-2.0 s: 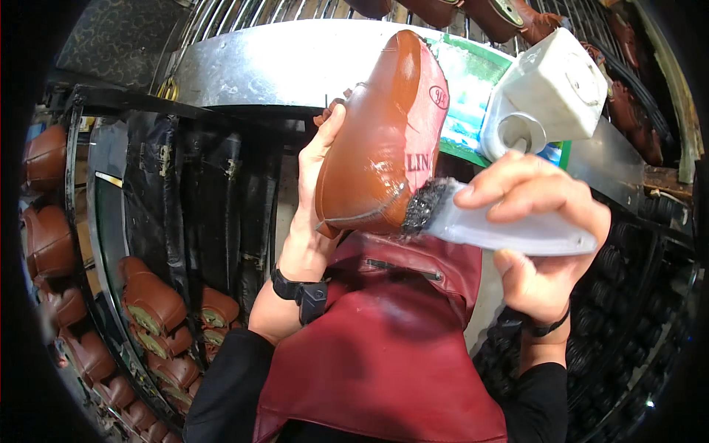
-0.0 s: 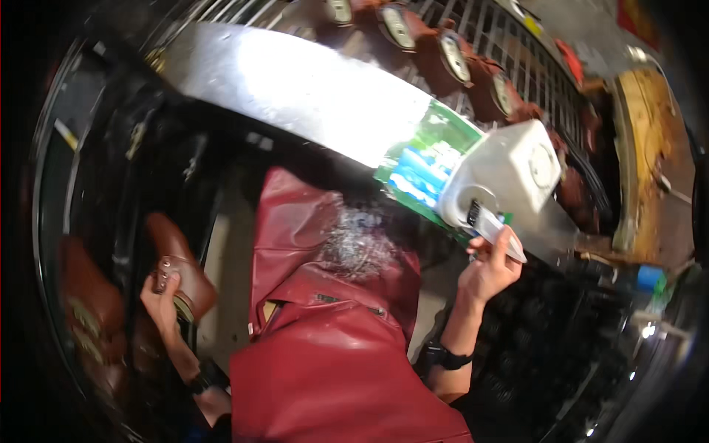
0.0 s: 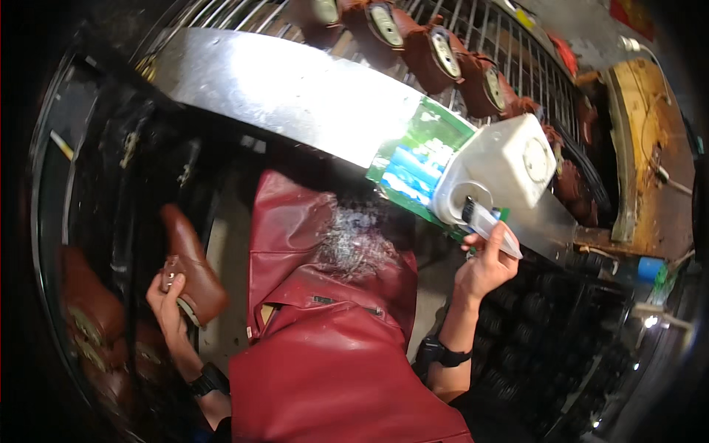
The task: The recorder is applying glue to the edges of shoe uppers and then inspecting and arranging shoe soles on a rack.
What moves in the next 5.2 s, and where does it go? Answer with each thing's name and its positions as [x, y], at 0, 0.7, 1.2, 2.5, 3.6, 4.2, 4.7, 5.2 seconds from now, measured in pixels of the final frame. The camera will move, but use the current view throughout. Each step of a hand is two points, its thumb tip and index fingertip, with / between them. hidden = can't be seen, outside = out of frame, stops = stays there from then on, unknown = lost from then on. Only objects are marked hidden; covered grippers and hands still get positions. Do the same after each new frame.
white-handled glue brush: [491, 226] [441, 211] [421, 147] [494, 223] [486, 210] [440, 298] [482, 280] [516, 180]
brown leather shoe upper: [193, 268] [357, 193] [352, 194] [388, 158] [402, 217] [372, 206] [371, 177] [373, 156]
left hand: [174, 271]/[174, 261] [336, 197]/[339, 187] [336, 194]/[343, 182] [361, 144]/[387, 106] [354, 224]/[365, 180] [348, 177]/[363, 162] [348, 134]/[376, 135] [373, 177]/[364, 142]
right hand: [504, 227]/[500, 221] [464, 204]/[448, 203] [432, 140]/[423, 144] [485, 250]/[497, 216] [513, 209]/[497, 206] [441, 294]/[442, 285] [472, 305]/[487, 270] [512, 196]/[507, 161]

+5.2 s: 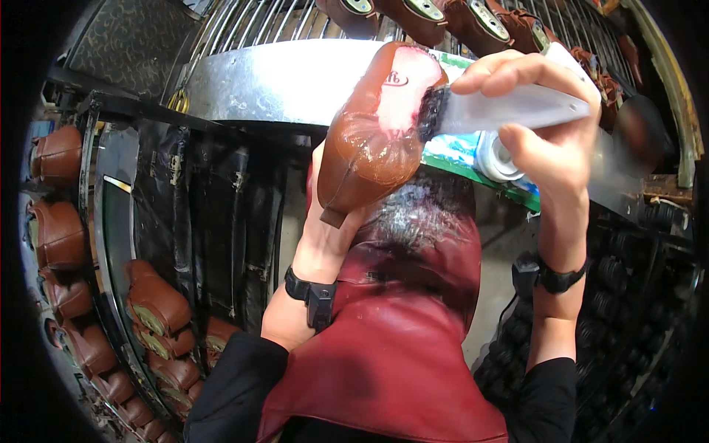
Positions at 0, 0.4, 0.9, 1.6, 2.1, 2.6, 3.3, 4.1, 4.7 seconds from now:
white-handled glue brush: [504, 109] [447, 129] [490, 125] [531, 142] [525, 175] [477, 169] [432, 183] [450, 228] [472, 103]
brown leather shoe upper: [377, 131] [326, 101] [304, 17] [323, 18] [339, 19] stops
brown leather shoe upper: hidden hidden hidden [233, 332] [262, 209] [366, 172] [364, 172] [376, 158] [376, 57]
left hand: [382, 150]/[371, 120] [288, 69]/[296, 61] outside [214, 322]/[214, 328] [238, 236]/[262, 205] [358, 173]/[357, 156] [359, 170]/[360, 148] [361, 142]/[370, 104] [372, 109]/[362, 44]
right hand: [508, 130]/[484, 90] [481, 125]/[466, 129] [520, 121]/[502, 123] [558, 161]/[553, 140] [522, 169]/[525, 167] [495, 162]/[484, 160] [428, 185]/[427, 176] [447, 250]/[454, 223] [475, 122]/[475, 103]

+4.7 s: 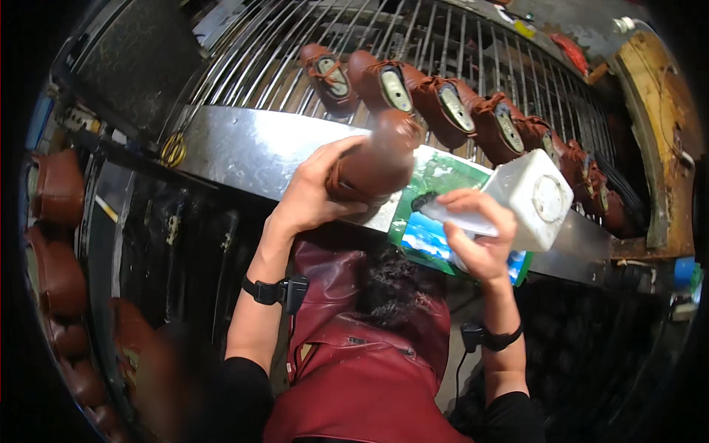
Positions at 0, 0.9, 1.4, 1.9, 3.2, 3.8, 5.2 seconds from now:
white-handled glue brush: [454, 214] [485, 252] [424, 338] [428, 355] [468, 229] [489, 244] [513, 271]
brown leather shoe upper: [329, 80] [329, 80] [329, 80] [329, 80] [329, 80] [336, 73] [378, 98]
brown leather shoe upper: [374, 161] [385, 282] [375, 281] [356, 277] [304, 76] [329, 92] [329, 92]
left hand: [364, 205]/[362, 142] [351, 301]/[356, 261] [345, 263]/[359, 242] [335, 236]/[349, 218] [297, 58]/[278, 51] [351, 82]/[314, 51] [235, 317]/[240, 300]
right hand: [454, 230]/[456, 214] [511, 248]/[494, 251] [427, 343]/[426, 335] [423, 366]/[432, 347] [486, 224]/[474, 232] [507, 241]/[496, 246] [517, 268]/[516, 265]

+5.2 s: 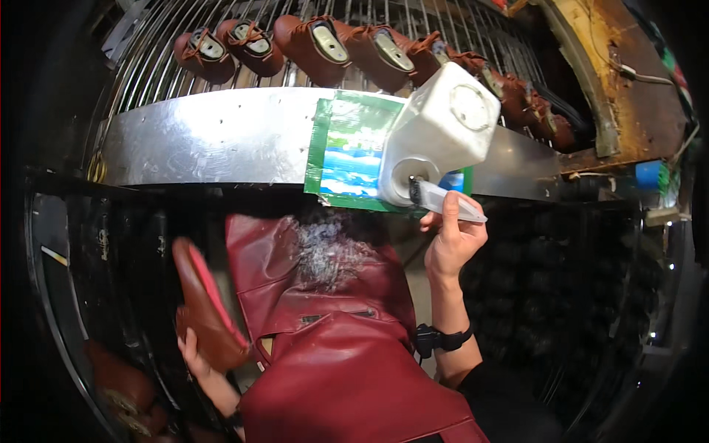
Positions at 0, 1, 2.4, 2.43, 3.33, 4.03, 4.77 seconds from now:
white-handled glue brush: [445, 200] [314, 189] [350, 277] [349, 272] [417, 195] [373, 254] [378, 294]
brown leather shoe upper: [208, 310] [263, 237] [278, 224] [279, 221] [285, 221] [294, 246] [267, 220]
left hand: [189, 333]/[189, 315] [253, 237]/[250, 228] [245, 210]/[252, 174] [244, 207]/[251, 170] [257, 249]/[250, 207] [261, 244]/[270, 214] [232, 203]/[253, 184]
right hand: [449, 195]/[447, 194] [317, 176]/[314, 177] [352, 300]/[349, 267] [355, 308]/[352, 267] [417, 190]/[415, 190] [388, 250]/[380, 250] [380, 319]/[379, 281]

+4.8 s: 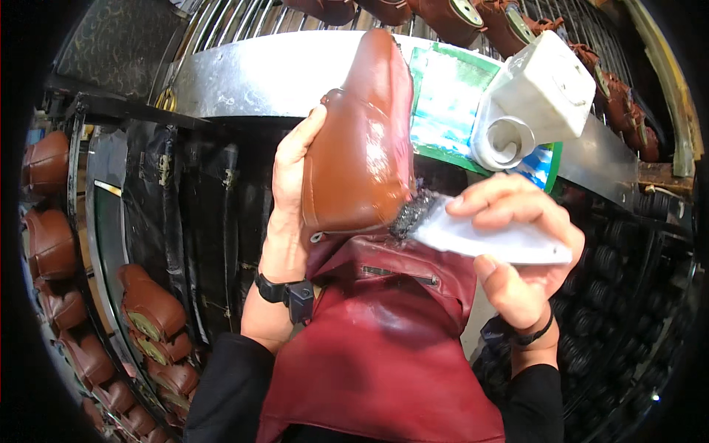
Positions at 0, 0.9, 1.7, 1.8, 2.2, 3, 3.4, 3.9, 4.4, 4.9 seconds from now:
white-handled glue brush: [482, 233] [469, 112] [457, 153] [449, 165] [538, 165] [514, 158] [420, 144] [427, 104] [444, 230] [463, 190]
brown leather shoe upper: [360, 144] [246, 15] [280, 2] stops
brown leather shoe upper: hidden hidden hidden hidden [226, 371] [308, 169] [348, 165] [349, 168] [359, 167] [374, 138]
left hand: [328, 114]/[354, 101] [233, 8]/[229, 10] [209, 303]/[202, 308] [211, 316]/[203, 321] [210, 343]/[200, 340] [332, 156]/[304, 120] [339, 170]/[338, 158] [342, 169]/[342, 153] [349, 159]/[349, 128] [346, 119]/[354, 72]
right hand: [478, 264]/[486, 219] [494, 106]/[481, 116] [469, 140]/[459, 151] [471, 151]/[459, 159] [549, 162]/[543, 162] [533, 152]/[518, 152] [432, 133]/[427, 133] [425, 93]/[421, 100] [432, 239]/[432, 222] [461, 224]/[471, 185]

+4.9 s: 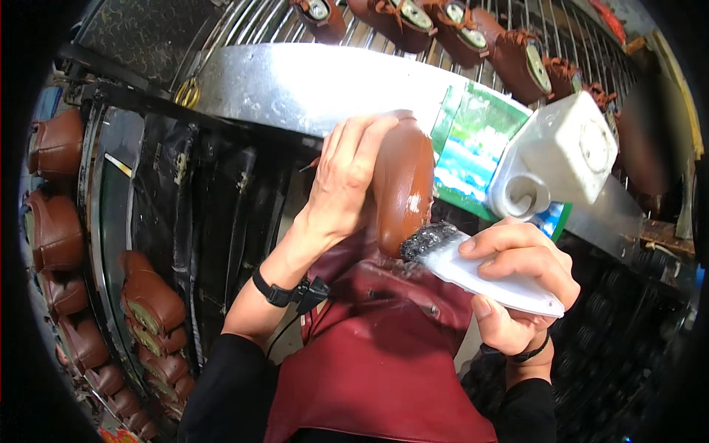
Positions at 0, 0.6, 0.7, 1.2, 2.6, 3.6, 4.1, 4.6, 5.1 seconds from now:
white-handled glue brush: [479, 269] [527, 208] [540, 226] [517, 207] [513, 257] [535, 227] [492, 179] hidden hidden
brown leather shoe upper: [401, 186] [385, 89] [373, 131] [410, 226] [397, 178] [269, 89] [265, 33] hidden hidden
left hand: [376, 161]/[392, 117] [373, 147]/[358, 86] [359, 170]/[346, 114] [376, 236]/[385, 198] [356, 156]/[392, 146] [248, 45]/[250, 41] [302, 11]/[285, 8] [553, 381]/[552, 374] [472, 424]/[485, 418]
right hand: [471, 298]/[486, 266] [540, 202]/[538, 197] [550, 216]/[548, 211] [559, 199]/[542, 199] [512, 326]/[517, 267] [539, 226]/[565, 205] [524, 346]/[531, 348] [408, 398]/[402, 395] [457, 436]/[450, 437]

